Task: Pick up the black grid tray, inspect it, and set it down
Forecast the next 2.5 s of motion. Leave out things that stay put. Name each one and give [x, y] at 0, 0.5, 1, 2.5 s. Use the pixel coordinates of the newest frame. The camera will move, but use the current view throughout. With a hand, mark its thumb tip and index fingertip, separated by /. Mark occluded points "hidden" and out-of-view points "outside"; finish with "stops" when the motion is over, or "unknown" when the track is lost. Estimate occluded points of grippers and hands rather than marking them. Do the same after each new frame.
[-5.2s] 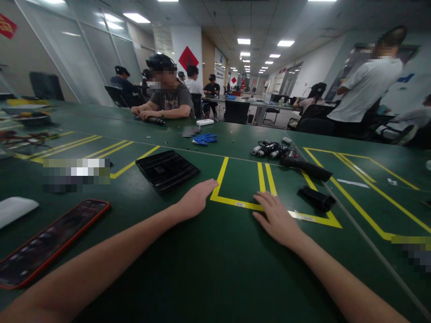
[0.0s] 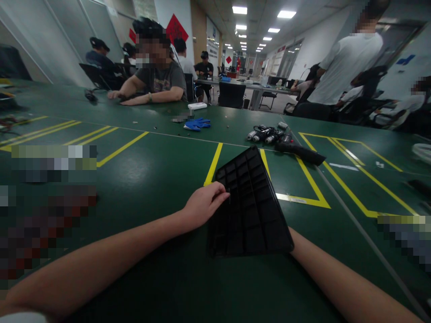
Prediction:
black grid tray: [249, 205] [249, 206] [218, 164] [168, 152]
small black plastic part: hidden hidden [263, 180] [300, 177]
left hand: [226, 194]/[224, 198] [226, 195]/[223, 189] [205, 170]/[199, 162] [209, 182]/[216, 176]

